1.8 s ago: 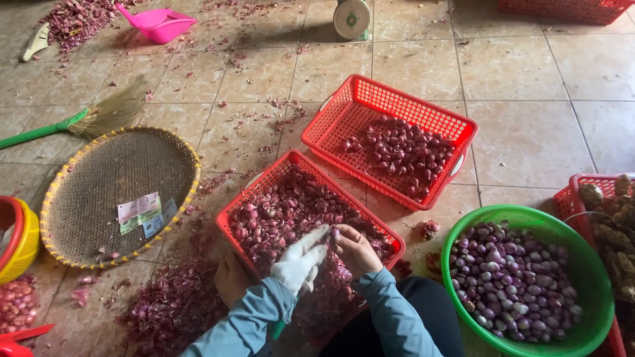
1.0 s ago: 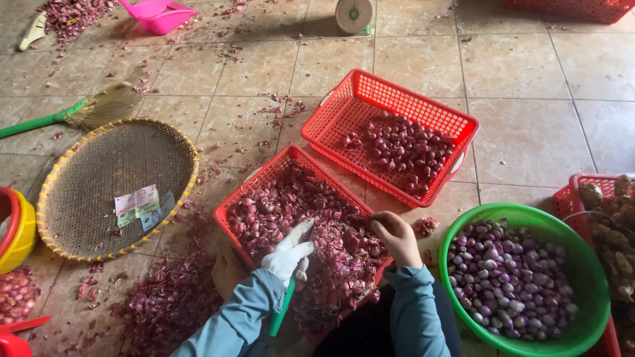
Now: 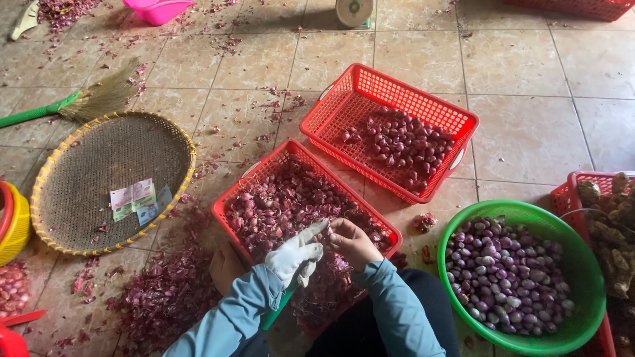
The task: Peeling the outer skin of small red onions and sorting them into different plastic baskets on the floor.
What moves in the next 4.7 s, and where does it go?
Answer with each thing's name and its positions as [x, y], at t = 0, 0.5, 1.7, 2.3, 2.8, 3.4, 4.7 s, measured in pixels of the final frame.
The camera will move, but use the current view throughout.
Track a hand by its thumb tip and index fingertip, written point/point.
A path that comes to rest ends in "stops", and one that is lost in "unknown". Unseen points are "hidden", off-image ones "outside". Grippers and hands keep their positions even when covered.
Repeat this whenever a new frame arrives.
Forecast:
knife with green handle: [289, 289] [291, 274] [282, 267] [288, 287] [294, 282] [295, 279] [292, 276]
left hand: [322, 251]/[324, 222] [308, 234]/[307, 214] [293, 225]/[288, 208] [321, 247]/[316, 213] [321, 239]/[321, 224] [321, 234]/[319, 234] [320, 239]/[316, 231]
right hand: [328, 236]/[328, 226] [329, 236]/[326, 222] [325, 246]/[319, 238] [331, 226]/[331, 215] [325, 232]/[328, 222] [319, 237]/[319, 224] [322, 235]/[321, 225]

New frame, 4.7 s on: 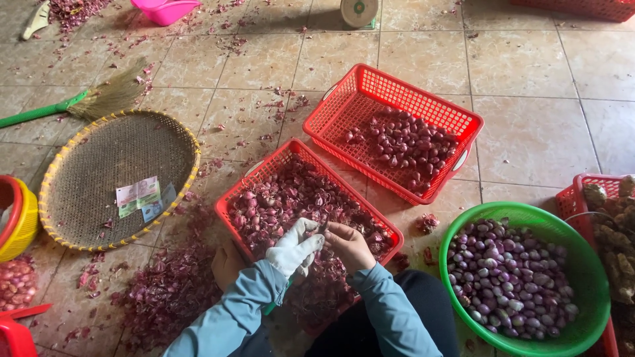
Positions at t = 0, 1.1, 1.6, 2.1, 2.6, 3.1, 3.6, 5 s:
knife with green handle: [294, 274] [289, 281] [290, 282] [292, 280] [293, 271] [293, 272] [299, 273] [250, 258]
small red onion: [323, 228] [331, 225] [333, 226] [334, 224] [351, 216] [363, 213] [509, 262] hidden
left hand: [322, 237]/[318, 229] [323, 246]/[325, 221] [320, 241]/[323, 219] [319, 237]/[317, 215] [310, 227]/[307, 208] [312, 228]/[308, 211] [314, 234]/[317, 218] [243, 222]/[242, 208]
right hand: [325, 234]/[324, 224] [331, 232]/[334, 214] [334, 228]/[335, 218] [333, 227]/[334, 215] [353, 220]/[354, 208] [366, 220]/[365, 211] [519, 267]/[522, 261] [281, 255]/[298, 232]

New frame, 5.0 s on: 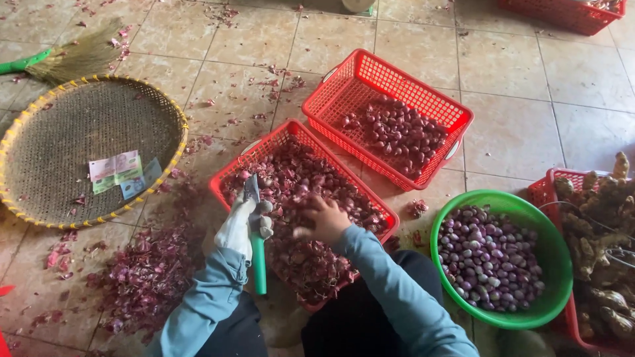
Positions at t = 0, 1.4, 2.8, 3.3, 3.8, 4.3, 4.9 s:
knife with green handle: [256, 236] [297, 247] [66, 349] outside outside outside [37, 330]
red plastic chair: [3, 342] [3, 342] outside [12, 276] stops
smartphone: hidden hidden outside outside [14, 297] [30, 324] [56, 305]
red basket of unpeeled onions and skins: [303, 211] [303, 211] [303, 211] [303, 211] [303, 211] [303, 211] [288, 181]
left hand: [250, 199]/[248, 186] [316, 221]/[309, 215] outside outside outside outside [70, 328]/[1, 317]
right hand: [288, 234]/[301, 213] [324, 221]/[328, 209] [278, 222]/[270, 210] [56, 304]/[27, 275] [42, 303]/[10, 282] [33, 301]/outside [288, 217]/[287, 213]

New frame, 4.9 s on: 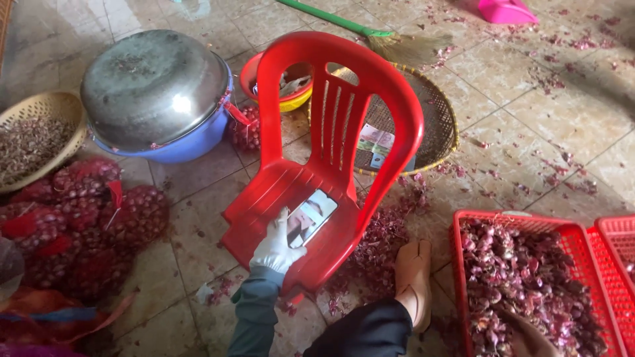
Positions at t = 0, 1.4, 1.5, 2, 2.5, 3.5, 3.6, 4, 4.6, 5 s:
knife with green handle: [290, 234] [328, 286] [328, 281] [463, 353] [537, 322] outside outside outside outside [531, 353]
red basket of unpeeled onions and skins: [531, 290] [534, 333] [532, 328] outside stops
small red onion: hidden hidden hidden hidden hidden hidden hidden outside [575, 350] [574, 346]
left hand: [302, 250]/[283, 209] [384, 252]/[398, 248] [445, 262]/[448, 267] [506, 342]/[495, 324] [578, 298]/[566, 295] [570, 356]/[570, 327] outside/[588, 337] outside/[615, 355] outside/[592, 354] [580, 343]/[574, 321]
right hand: [506, 322]/[498, 313] outside outside [507, 298]/[502, 291] [507, 306]/[503, 292] outside outside outside [580, 356]/[579, 346] outside/[581, 343]

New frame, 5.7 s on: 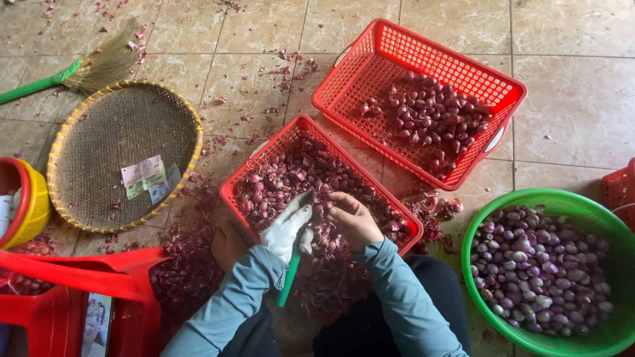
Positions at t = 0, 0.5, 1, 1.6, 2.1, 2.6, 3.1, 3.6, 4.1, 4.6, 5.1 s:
knife with green handle: [296, 252] [302, 243] [306, 242] [298, 256] [295, 264] [295, 259] [288, 260] [276, 252] [278, 251] [284, 253] [288, 256]
small red onion: [327, 204] [332, 204] [334, 205] [331, 203] [331, 206] [331, 206] [488, 220] hidden hidden hidden hidden
left hand: [313, 216]/[311, 192] [325, 229]/[328, 201] [324, 232]/[329, 205] [318, 224]/[323, 201] [319, 227]/[320, 197] [319, 223]/[319, 200] [300, 218]/[301, 196] [285, 208]/[271, 187] [287, 208]/[278, 188] [294, 209]/[288, 187] [298, 211]/[292, 190]
right hand: [324, 211]/[328, 198] [329, 209]/[330, 202] [328, 209]/[332, 203] [331, 208]/[330, 199] [330, 208]/[328, 195] [332, 208]/[331, 197] [430, 204]/[439, 182] [335, 193]/[329, 183] [313, 192]/[312, 176] [389, 205]/[389, 195] [344, 183]/[338, 179]

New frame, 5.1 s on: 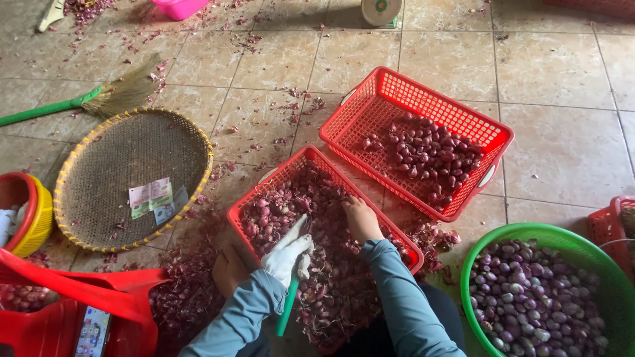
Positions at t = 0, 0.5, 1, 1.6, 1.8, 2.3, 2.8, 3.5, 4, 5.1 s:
knife with green handle: [295, 280] [304, 284] [297, 280] [309, 270] [310, 270] [298, 283] [295, 283] [308, 267] [295, 289] [290, 284]
left hand: [307, 236]/[301, 216] [327, 248]/[327, 217] [307, 234]/[317, 226] [328, 256]/[331, 226] [330, 257]/[333, 226] [319, 250]/[325, 220] [312, 242]/[316, 218] [323, 255]/[329, 229] [323, 256]/[328, 225] [306, 243]/[307, 218]
right hand: [348, 212]/[342, 208] [345, 239]/[341, 224] [340, 238]/[336, 225] [341, 236]/[339, 234] [340, 237]/[339, 237] [339, 239]/[334, 225] [340, 239]/[335, 227] [337, 240]/[333, 231] [339, 239]/[336, 223] [355, 235]/[356, 222]

